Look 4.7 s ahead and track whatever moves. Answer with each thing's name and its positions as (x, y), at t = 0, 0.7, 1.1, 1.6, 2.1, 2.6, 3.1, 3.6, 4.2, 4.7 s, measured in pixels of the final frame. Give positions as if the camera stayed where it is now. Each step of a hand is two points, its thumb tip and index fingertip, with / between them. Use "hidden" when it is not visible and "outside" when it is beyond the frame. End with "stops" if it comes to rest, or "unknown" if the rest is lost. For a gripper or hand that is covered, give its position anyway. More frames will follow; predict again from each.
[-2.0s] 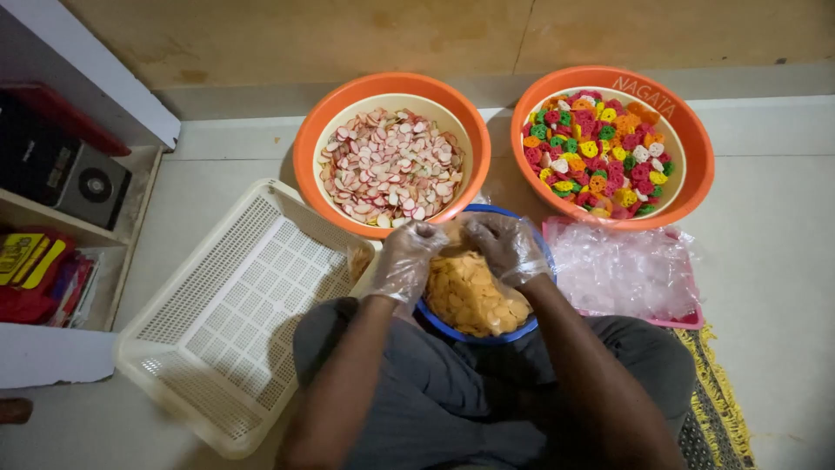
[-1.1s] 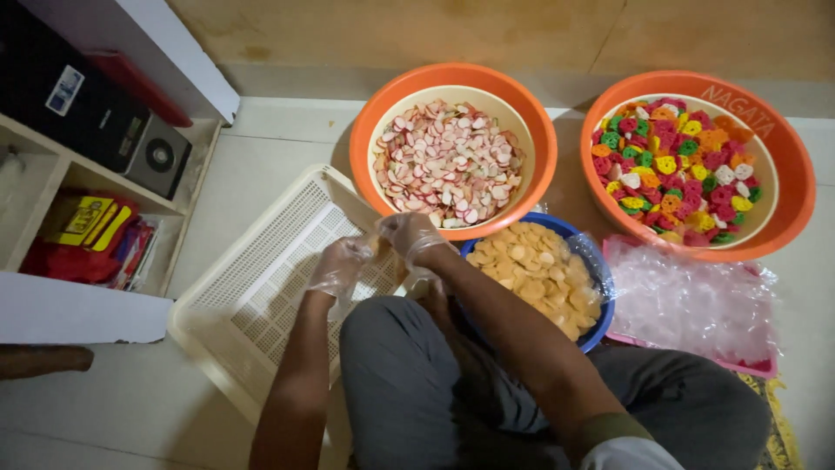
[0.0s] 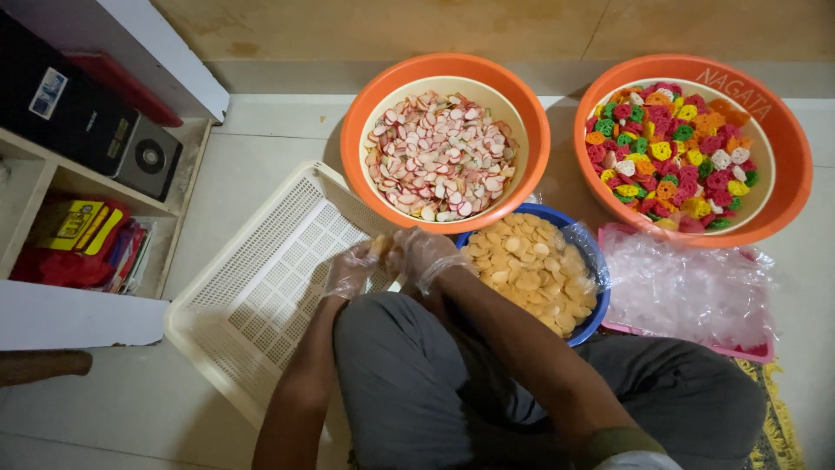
small clear plastic bag for chips: hidden hidden hidden hidden hidden (539, 194) (567, 208) (540, 238) stops
left hand: (378, 253)/(375, 244) (380, 264)/(374, 242) (375, 263)/(366, 253) (434, 226)/(445, 226) (534, 269)/(529, 250) (529, 261)/(525, 245) (535, 234)/(530, 228) (514, 245)/(520, 239) (513, 242)/(517, 250) (522, 247)/(529, 258)
right hand: (394, 256)/(404, 245) (399, 270)/(411, 256) (406, 261)/(411, 250) (509, 223)/(511, 221) (558, 201)/(545, 193) (545, 195)/(553, 197) (579, 195)/(579, 199) (569, 234)/(572, 223) (571, 253)/(586, 246) (578, 225)/(580, 214)

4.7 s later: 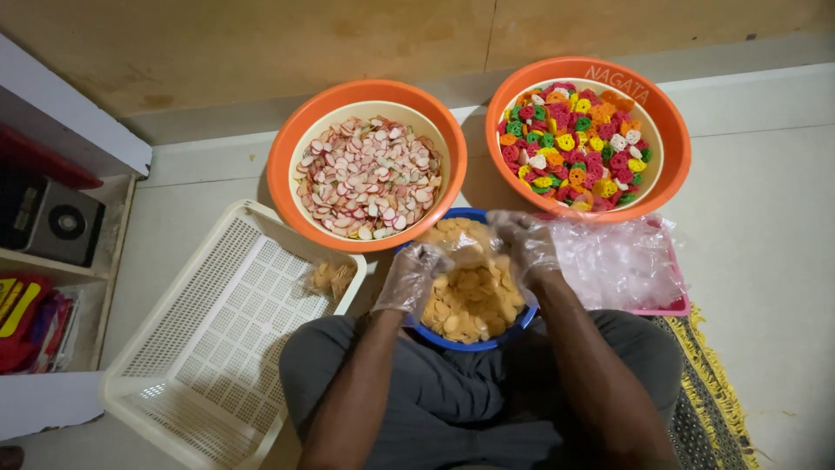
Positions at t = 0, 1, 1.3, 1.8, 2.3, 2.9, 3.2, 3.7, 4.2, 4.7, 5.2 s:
small clear plastic bag for chips: (463, 244) (454, 247) (444, 244) (450, 242) (451, 248) (444, 253) (441, 258) (424, 253) (417, 252) (422, 259) (417, 261)
left hand: (444, 251)/(451, 260) (454, 252)/(449, 263) (413, 231)/(398, 221) (410, 229)/(416, 239) (410, 228)/(420, 236) (413, 240)/(418, 246) (426, 246)/(432, 255) (398, 236)/(403, 240) (402, 230)/(403, 239) (401, 240)/(406, 247) (400, 246)/(401, 256)
right hand: (492, 223)/(494, 212) (464, 243)/(462, 232) (475, 238)/(470, 237) (474, 240)/(472, 236) (474, 239)/(473, 238) (456, 254)/(465, 225) (454, 259)/(451, 255) (443, 269)/(451, 247) (411, 264)/(420, 255) (440, 276)/(449, 265) (450, 270)/(468, 247)

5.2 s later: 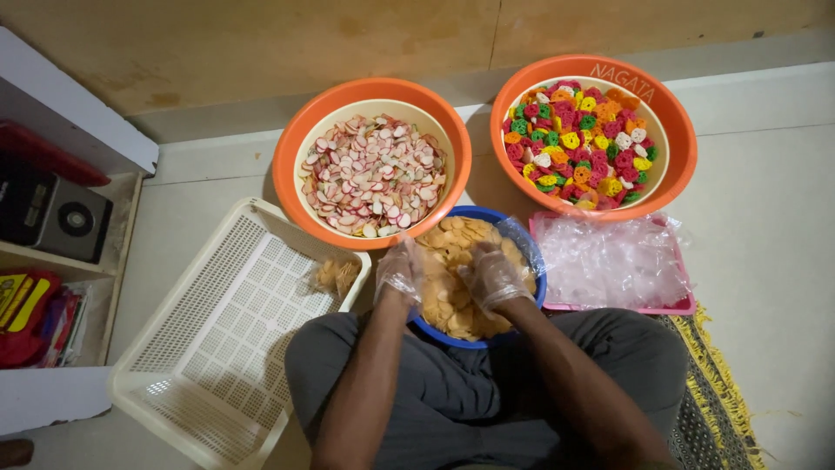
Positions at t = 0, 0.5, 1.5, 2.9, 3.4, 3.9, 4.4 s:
small clear plastic bag for chips: (423, 258) (427, 260) (447, 254) (453, 254) (452, 255) (449, 257) (437, 249)
left hand: (405, 244)/(407, 253) (393, 308)/(395, 284) (427, 236)/(435, 239) (438, 245)/(447, 244) (437, 244)/(439, 246) (442, 244)/(449, 251) (423, 236)/(427, 249)
right hand: (456, 267)/(474, 244) (491, 246)/(486, 248) (483, 236)/(485, 244) (481, 268)/(490, 236) (474, 259)/(480, 234) (470, 267)/(463, 245) (475, 247)/(477, 244)

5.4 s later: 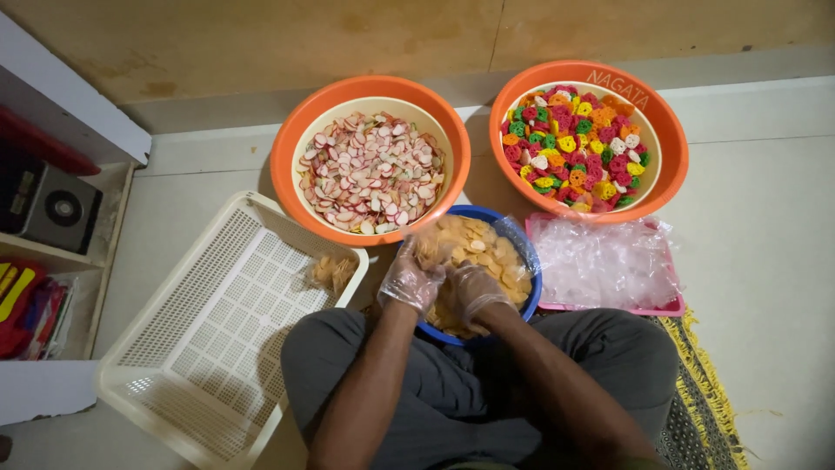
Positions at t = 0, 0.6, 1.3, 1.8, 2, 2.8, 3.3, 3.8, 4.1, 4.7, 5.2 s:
left hand: (417, 231)/(430, 234) (408, 230)/(424, 235) (414, 227)/(421, 237) (431, 237)/(432, 250) (437, 239)/(432, 254) (423, 232)/(436, 237) (417, 229)/(434, 229) (419, 226)/(435, 226) (412, 227)/(428, 225) (413, 229)/(430, 227) (420, 233)/(434, 235)
right hand: (439, 282)/(448, 275) (441, 286)/(443, 275) (477, 242)/(480, 231) (483, 199)/(495, 179) (467, 214)/(478, 189) (509, 210)/(508, 189) (445, 285)/(458, 258) (436, 297)/(457, 291) (446, 287)/(459, 287) (456, 267)/(457, 259) (493, 212)/(500, 204)

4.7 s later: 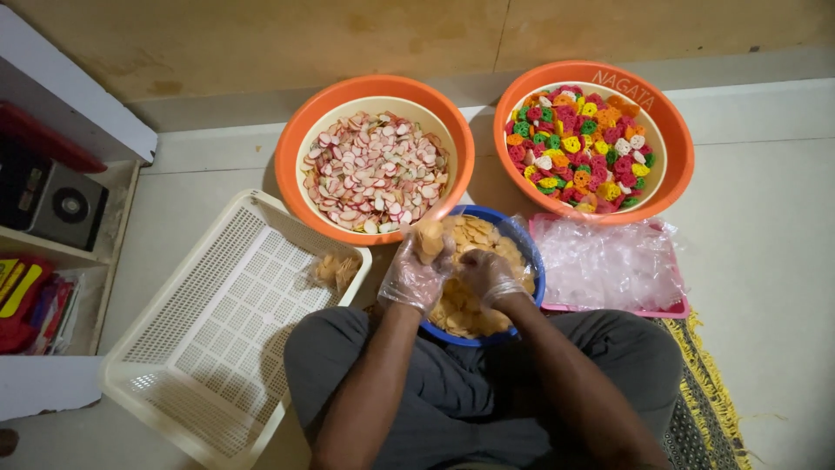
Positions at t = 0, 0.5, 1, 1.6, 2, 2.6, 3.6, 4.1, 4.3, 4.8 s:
small clear plastic bag for chips: (429, 240) (436, 243) (445, 247) (447, 244) (444, 249) (434, 254) (430, 257) stops
left hand: (415, 229)/(432, 226) (423, 232)/(437, 235) (435, 235)/(451, 245) (434, 234)/(451, 243) (435, 232)/(448, 240) (425, 236)/(429, 235) (423, 243)/(415, 241) (424, 240)/(430, 238) (417, 238)/(430, 240) (414, 238)/(428, 239)
right hand: (458, 267)/(459, 259) (495, 212)/(502, 204) (461, 213)/(470, 198) (471, 228)/(463, 221) (447, 258)/(449, 247) (495, 208)/(482, 210) (462, 252)/(471, 236) (463, 268)/(462, 264) (468, 266)/(468, 269) (469, 255)/(467, 252)

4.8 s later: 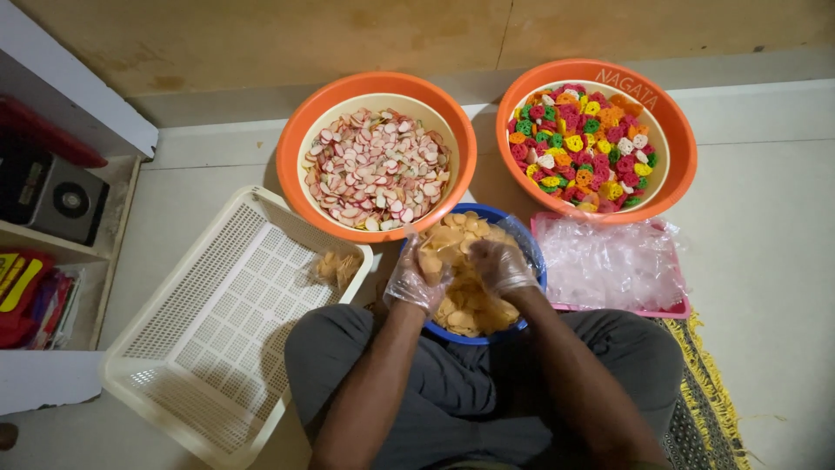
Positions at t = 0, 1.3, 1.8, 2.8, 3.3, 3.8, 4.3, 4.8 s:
right hand: (471, 253)/(469, 250) (463, 261)/(448, 235) (455, 270)/(441, 207) (456, 296)/(461, 286) (473, 225)/(474, 211) (449, 233)/(449, 226) (438, 257)/(466, 218) (448, 244)/(452, 238)

